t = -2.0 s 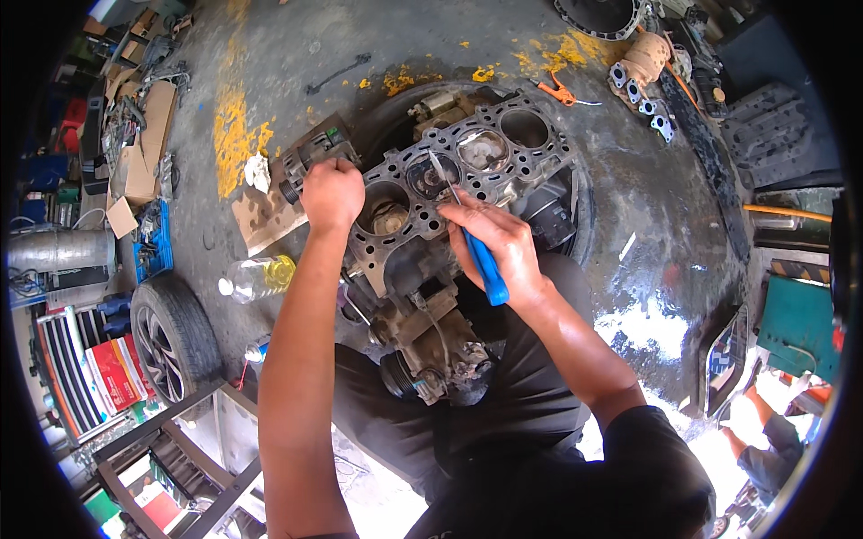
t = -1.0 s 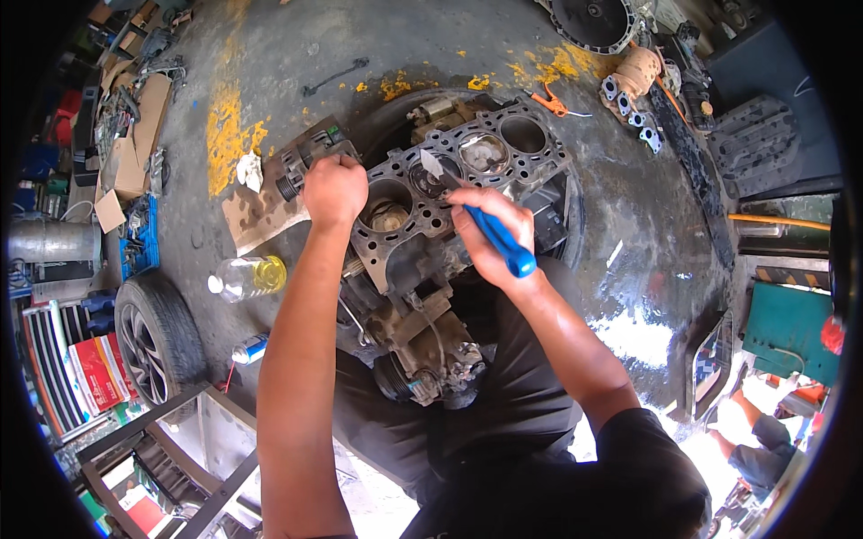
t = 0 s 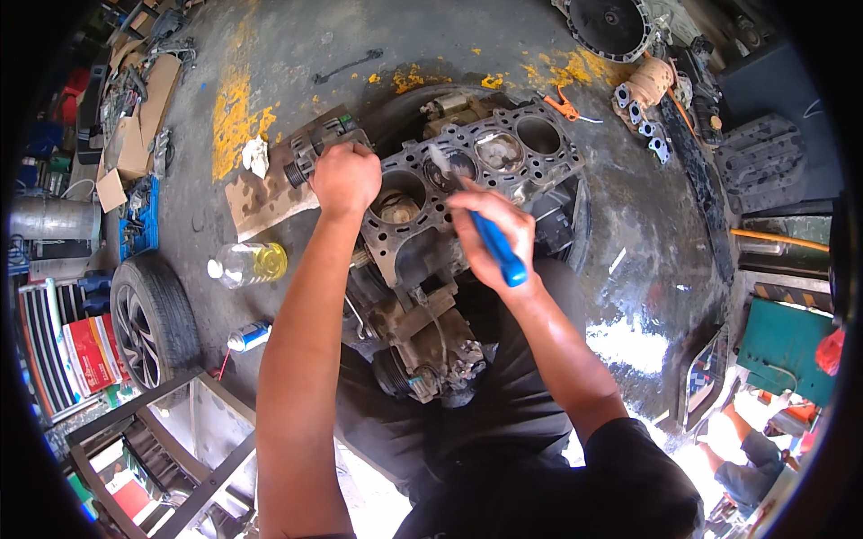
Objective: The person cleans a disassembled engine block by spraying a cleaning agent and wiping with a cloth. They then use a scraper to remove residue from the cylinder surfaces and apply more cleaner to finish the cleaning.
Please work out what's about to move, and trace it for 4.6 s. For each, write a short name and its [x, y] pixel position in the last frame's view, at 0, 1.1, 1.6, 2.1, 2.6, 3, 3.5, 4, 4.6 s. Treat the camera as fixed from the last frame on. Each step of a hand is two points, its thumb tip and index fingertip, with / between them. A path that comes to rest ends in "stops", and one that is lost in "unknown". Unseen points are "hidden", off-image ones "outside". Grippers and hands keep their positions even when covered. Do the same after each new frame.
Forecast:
blue-handled metal scraper: [479, 218] [457, 229] [466, 229] [522, 213] [502, 205] [488, 214] stops
right hand: [462, 213]/[456, 201] [450, 221]/[447, 217] [450, 220]/[447, 220] [502, 209]/[506, 202] [485, 202]/[487, 193] [471, 208]/[469, 204] stops

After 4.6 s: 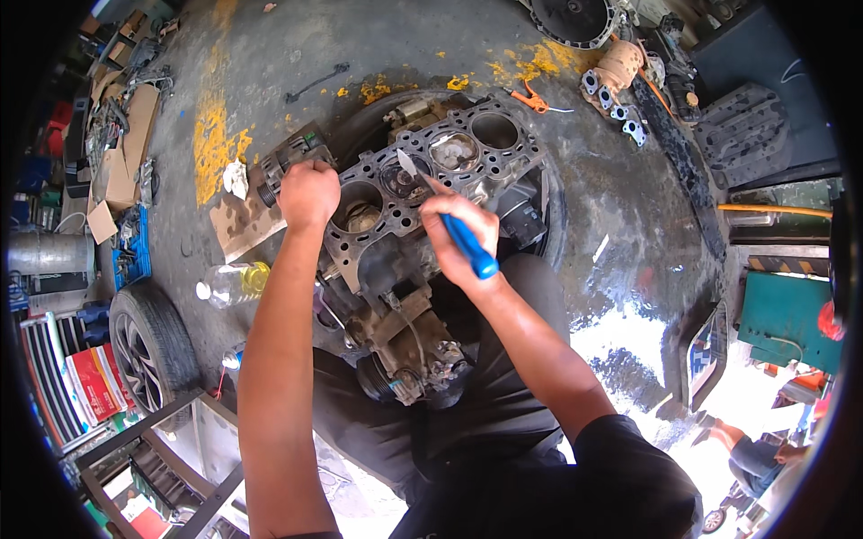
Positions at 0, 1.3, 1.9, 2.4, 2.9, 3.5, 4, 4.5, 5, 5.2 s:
blue-handled metal scraper: [446, 214] [487, 206] [472, 203] [476, 191] [477, 198] [459, 210] [456, 204] [443, 219] [508, 161] [513, 164]
right hand: [426, 208]/[426, 206] [472, 209]/[475, 196] [453, 204]/[453, 194] [456, 190]/[457, 180] [458, 198]/[458, 191] [447, 211]/[444, 205] [442, 200]/[442, 194] [431, 220]/[427, 214] [493, 167]/[488, 161] [501, 162]/[493, 156]

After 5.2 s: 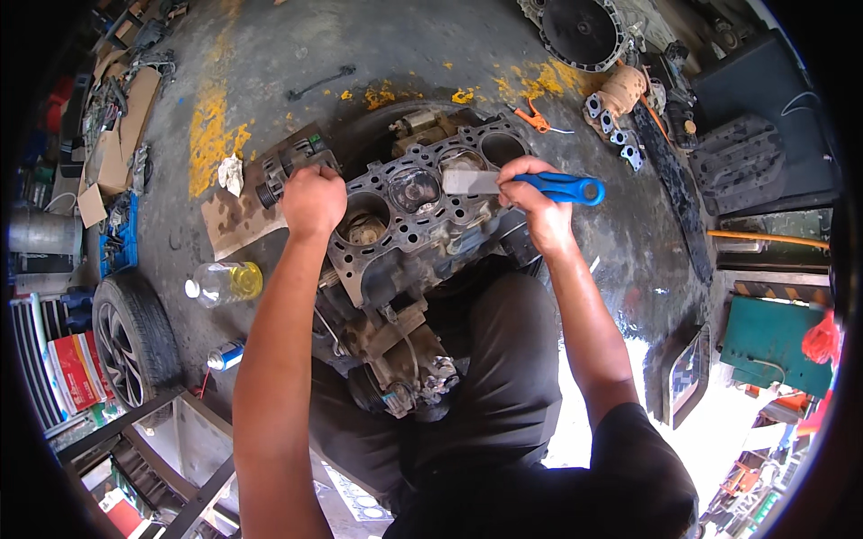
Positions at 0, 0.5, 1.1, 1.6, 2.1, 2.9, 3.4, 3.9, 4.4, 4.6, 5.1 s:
blue-handled metal scraper: [520, 185] [480, 152] [457, 180] [511, 157] [473, 195] [538, 213] [535, 210] [522, 215] [524, 212] [526, 219] [515, 218]
right hand: [509, 182]/[502, 175] [472, 162]/[459, 160] [431, 183]/[424, 183] [496, 165]/[485, 161] [459, 199]/[451, 194] [545, 204]/[534, 197] [539, 196]/[532, 193] [517, 199]/[512, 195] [520, 196]/[514, 194] [517, 201]/[512, 204] [500, 196]/[505, 206]

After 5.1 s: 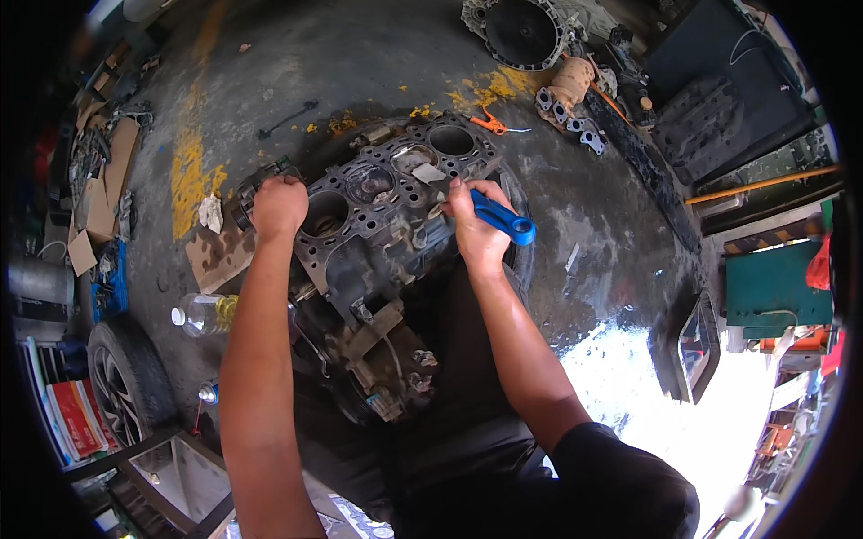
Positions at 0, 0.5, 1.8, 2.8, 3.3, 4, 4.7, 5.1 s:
blue-handled metal scraper: [472, 199] [490, 205] [491, 201] [456, 176] [440, 184] [436, 189] [474, 176] [365, 336]
left hand: [289, 178]/[289, 185] [288, 181]/[288, 187] [287, 181]/[287, 187] [288, 185]/[289, 193] [297, 180]/[294, 184] [298, 181]/[296, 184] [290, 183]/[289, 185] [302, 338]/[266, 302]
right hand: [453, 180]/[460, 190] [470, 183]/[472, 192] [467, 188]/[469, 195] [442, 168]/[444, 169] [428, 175]/[432, 171] [429, 174]/[433, 173] [424, 161]/[429, 158] [360, 347]/[332, 315]

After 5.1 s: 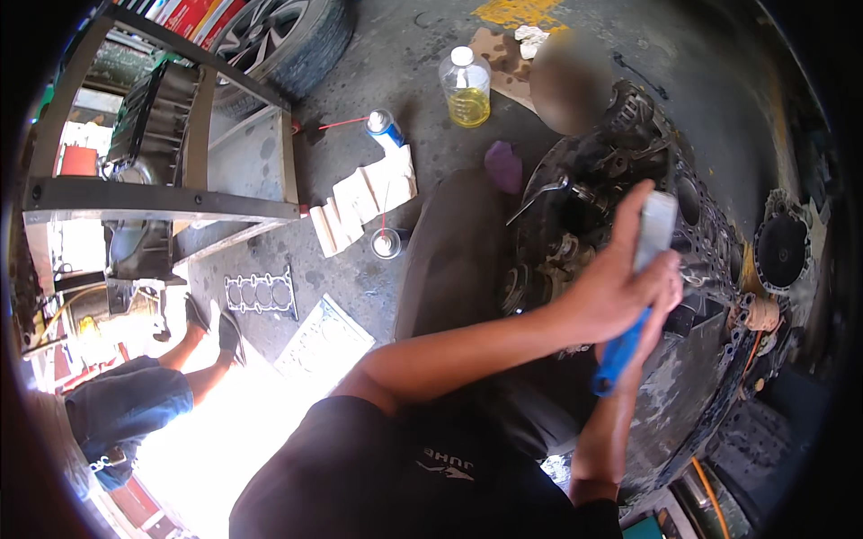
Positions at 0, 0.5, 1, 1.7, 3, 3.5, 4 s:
blue-handled metal scraper: [639, 290] [340, 245] [354, 259] [368, 233] stops
stained white paper towel strip: [364, 199] [364, 199] [364, 199] [358, 204] [317, 187] [291, 172] [285, 171]
left hand: [667, 257]/[656, 196] [347, 216]/[347, 214] [363, 223]/[367, 232] [310, 242]/[294, 239] [311, 180]/[312, 162] [286, 170]/[274, 165] [387, 251]/[376, 217]
right hand: [630, 291]/[658, 259] [615, 312]/[615, 297] [641, 324]/[641, 314] [640, 326]/[638, 317] [635, 323]/[632, 317] stops

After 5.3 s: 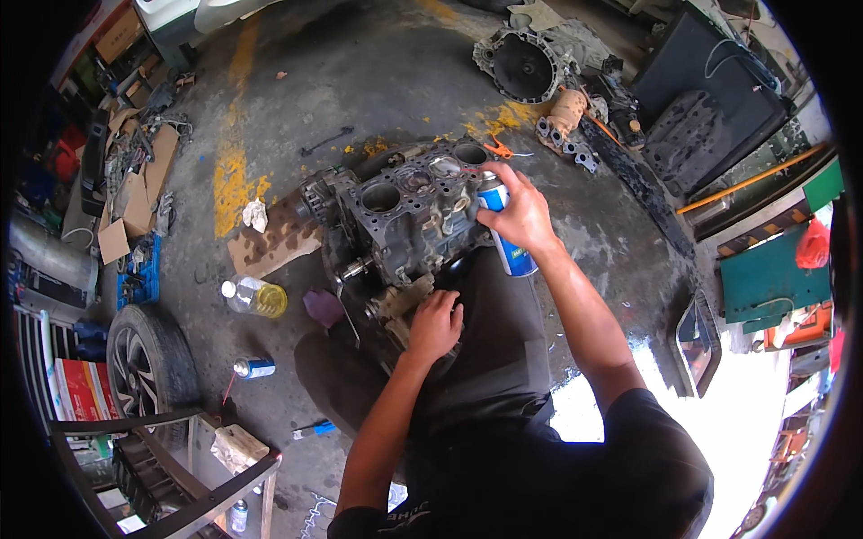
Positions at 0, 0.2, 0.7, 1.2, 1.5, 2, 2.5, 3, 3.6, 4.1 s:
blue-handled metal scraper: [314, 430] [314, 430] [314, 430] [314, 430] [323, 426] [236, 384] [408, 144] [413, 155] [418, 165] [413, 168]
blue and white spray can with red straw: [507, 229] [507, 221] [496, 220] [518, 227] [544, 251] [526, 244] [506, 235] [509, 231] [499, 231] [498, 231]
left hand: [460, 306]/[456, 296] [457, 306]/[454, 297] [458, 308]/[456, 300] [284, 394]/[280, 388] [333, 437]/[324, 421] [229, 385]/[228, 377] [383, 124]/[385, 125] [388, 141]/[390, 136] [395, 151]/[398, 146] [388, 155]/[390, 150]
right hand: [486, 215]/[487, 171] [486, 209]/[484, 166] [470, 211]/[463, 167] [496, 201]/[511, 158] [526, 226]/[545, 181] [511, 232]/[529, 188] [486, 228]/[499, 185] [492, 223]/[510, 189] [480, 222]/[499, 184] [479, 218]/[493, 180]

